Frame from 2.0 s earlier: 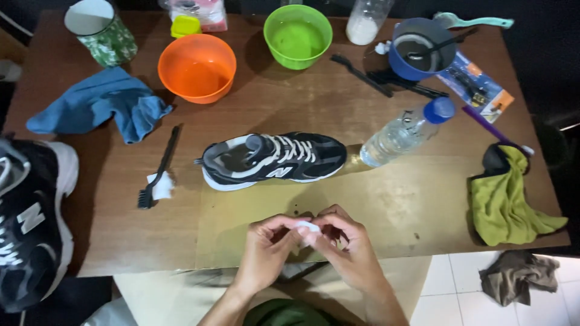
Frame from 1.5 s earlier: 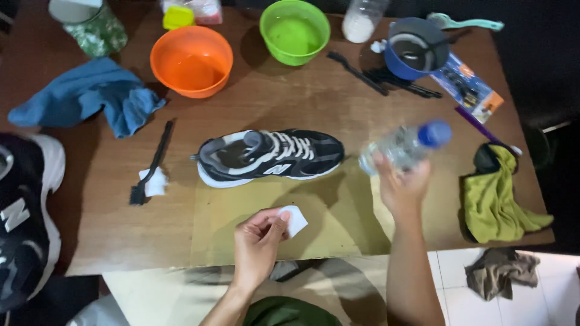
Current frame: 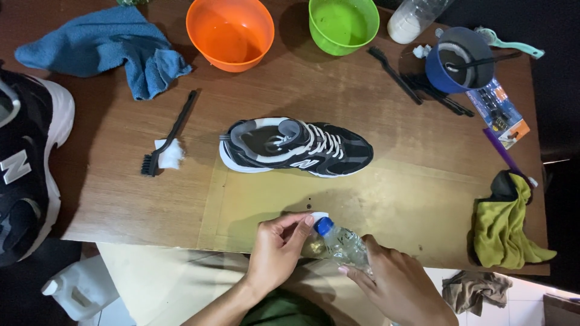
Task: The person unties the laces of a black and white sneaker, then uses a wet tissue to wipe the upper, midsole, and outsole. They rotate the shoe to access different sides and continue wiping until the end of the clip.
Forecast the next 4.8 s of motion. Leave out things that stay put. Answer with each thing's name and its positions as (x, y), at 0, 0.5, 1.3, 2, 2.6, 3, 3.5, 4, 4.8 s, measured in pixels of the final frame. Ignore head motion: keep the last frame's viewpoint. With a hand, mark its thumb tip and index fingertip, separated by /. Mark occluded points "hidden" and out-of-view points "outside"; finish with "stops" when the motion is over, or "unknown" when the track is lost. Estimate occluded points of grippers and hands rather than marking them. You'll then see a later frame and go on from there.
black and white sneaker: (295, 149) (295, 149) (295, 149) (295, 149) (295, 149) (295, 149) (295, 149) (289, 147) (280, 155)
small white folded tissue: (318, 218) (312, 217) (316, 228) (320, 220) (327, 223) (328, 220) (367, 211) (389, 215) (362, 178)
clear plastic bottle with blue cap: (351, 250) (352, 250) (434, 72) (431, 66) stops
left hand: (311, 219)/(319, 217) (303, 216)/(313, 211) (311, 227)/(315, 222) (318, 227)/(310, 199) (323, 231)/(323, 220) (318, 228)/(325, 221) (252, 175)/(208, 120) (250, 177)/(207, 128) (242, 185)/(196, 151)
right hand: (341, 269)/(365, 255) (334, 274)/(360, 246) (423, 63)/(446, 46) (327, 228)/(329, 209) (332, 225)/(336, 219) (323, 229)/(336, 221) (369, 219)/(370, 207) (394, 219)/(398, 210) (366, 182)/(363, 176)

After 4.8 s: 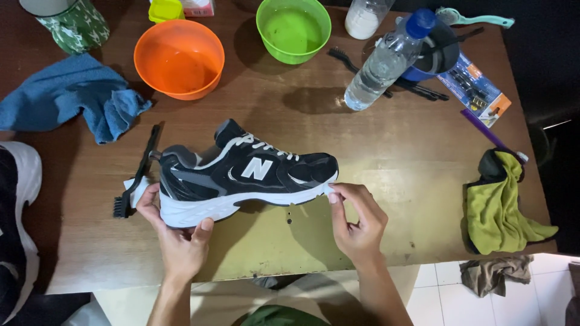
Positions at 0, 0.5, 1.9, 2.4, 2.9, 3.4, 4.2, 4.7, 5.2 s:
black and white sneaker: (247, 178) (247, 181) (264, 198) (258, 195) (259, 196) (251, 191) (270, 201) (268, 198) (278, 203)
small white folded tissue: (329, 190) (337, 184) (328, 200) (334, 194) (337, 193) (341, 174) (307, 204) (293, 211) (307, 216)
left hand: (207, 218)/(159, 190) (211, 219)/(162, 191) (253, 244)/(179, 225) (247, 242)/(175, 223) (247, 242)/(175, 225) (233, 232)/(168, 218) (272, 246)/(191, 233) (270, 245)/(187, 230) (291, 252)/(205, 240)
right hand: (334, 194)/(330, 189) (343, 187)/(338, 181) (328, 201)/(327, 196) (333, 198)/(334, 192) (341, 198)/(337, 192) (343, 176)/(340, 174) (315, 208)/(311, 202) (295, 213)/(298, 210) (314, 218)/(312, 213)

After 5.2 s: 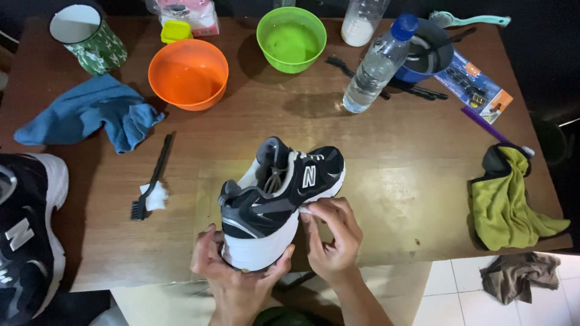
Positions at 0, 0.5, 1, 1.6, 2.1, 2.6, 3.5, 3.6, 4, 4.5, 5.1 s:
black and white sneaker: (277, 199) (280, 199) (280, 200) (276, 203) (271, 203) (266, 201) (267, 223) (269, 221) (270, 228) (272, 229) (284, 232)
small white folded tissue: (304, 210) (301, 222) (294, 240) (289, 247) (292, 245) (295, 228) (306, 249) (304, 277) (311, 254) (294, 312) (302, 320)
left hand: (291, 246)/(210, 234) (294, 251)/(218, 234) (236, 263)/(249, 234) (207, 256)/(255, 242) (211, 264)/(243, 236) (220, 269)/(236, 236) (243, 283)/(232, 297) (246, 283)/(236, 290) (250, 287)/(236, 303) (259, 292)/(240, 305) (280, 297)/(251, 317)
right hand: (311, 212)/(309, 207) (305, 219)/(302, 215) (302, 240)/(299, 238) (298, 267)/(291, 242) (295, 245)/(294, 241) (297, 230)/(297, 226) (320, 243)/(307, 244) (293, 271)/(304, 264) (316, 242)/(315, 248) (284, 313)/(289, 313) (292, 303)/(298, 304)

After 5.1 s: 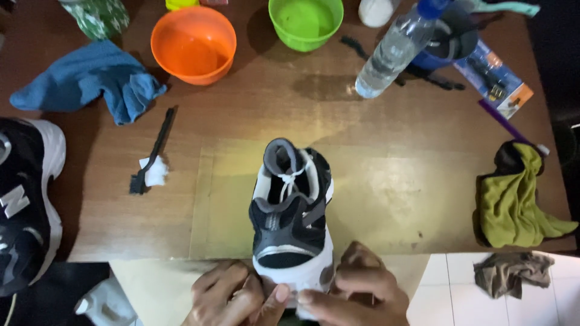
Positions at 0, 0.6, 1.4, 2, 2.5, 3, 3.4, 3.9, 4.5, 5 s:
black and white sneaker: (291, 217) (294, 221) (315, 227) (291, 227) (289, 227) (278, 231) (257, 230) (241, 233) (244, 235) (273, 224)
small white folded tissue: (305, 308) (328, 272) (350, 289) (341, 276) (343, 282) (334, 272) (310, 281) (299, 271) (289, 281) (325, 292)
left hand: (284, 283)/(252, 300) (291, 291)/(261, 303) (322, 302)/(306, 205) (325, 285)/(302, 213) (337, 278)/(316, 215) (312, 284)/(284, 214) (288, 288)/(248, 210) (217, 302)/(219, 212) (223, 285)/(224, 220) (307, 269)/(258, 204)
right hand: (296, 289)/(303, 291) (324, 276)/(333, 255) (346, 297)/(352, 276) (334, 278)/(339, 274) (341, 273)/(348, 269) (328, 277)/(337, 260) (301, 282)/(315, 266) (293, 275)/(304, 266) (280, 291)/(288, 275) (326, 285)/(325, 291)

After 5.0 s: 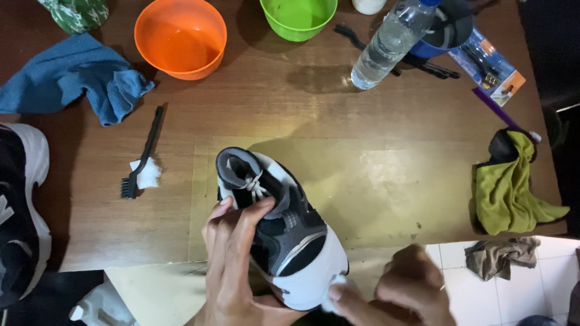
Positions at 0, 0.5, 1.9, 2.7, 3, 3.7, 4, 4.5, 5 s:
black and white sneaker: (278, 226) (289, 224) (268, 241) (257, 243) (253, 242) (268, 217) (282, 197) (290, 186) (287, 184)
small white folded tissue: (334, 293) (329, 307) (312, 291) (307, 295) (318, 266) (342, 275) (357, 240) (367, 215) (329, 220)
left hand: (315, 270)/(263, 207) (318, 266)/(273, 206) (270, 279)/(252, 238) (259, 321)/(235, 234) (234, 300)/(220, 234) (336, 247)/(312, 180) (343, 214)/(352, 159) (323, 227)/(359, 161) (319, 227)/(358, 163)
right hand: (333, 285)/(335, 293) (330, 290)/(334, 297) (303, 285)/(320, 275) (346, 314)/(305, 299) (316, 260)/(319, 259) (334, 271)/(346, 263) (357, 242)/(367, 235) (368, 219)/(370, 212) (334, 218)/(331, 219)

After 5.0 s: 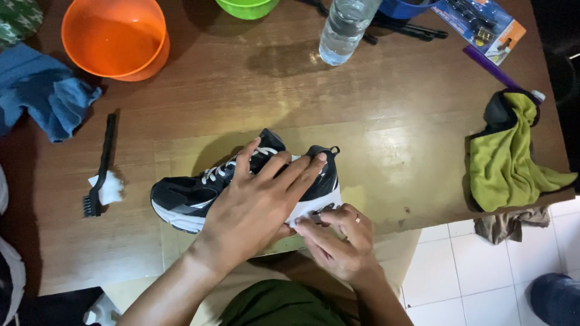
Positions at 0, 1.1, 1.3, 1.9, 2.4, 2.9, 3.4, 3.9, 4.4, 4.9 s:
black and white sneaker: (247, 188) (244, 191) (245, 191) (245, 192) (242, 193) (243, 191) (243, 190) (242, 186) (254, 180) (264, 196)
small white folded tissue: (298, 222) (322, 211) (343, 198) (343, 198) (340, 197) (340, 208) (316, 206) (292, 218) (285, 217) (306, 213)
left hand: (291, 228)/(321, 158) (291, 235)/(318, 158) (289, 234)/(318, 159) (290, 235)/(317, 160) (289, 234)/(317, 161) (288, 235)/(318, 159) (289, 236)/(316, 156) (290, 219)/(311, 150) (208, 220)/(194, 167) (200, 237)/(198, 202)
right hand: (305, 218)/(299, 222) (323, 209)/(321, 205) (346, 198)/(344, 194) (347, 197)/(347, 189) (347, 195)/(344, 192) (343, 207)/(342, 206) (325, 209)/(317, 207) (305, 219)/(292, 218) (290, 218)/(284, 217) (311, 207)/(309, 205)

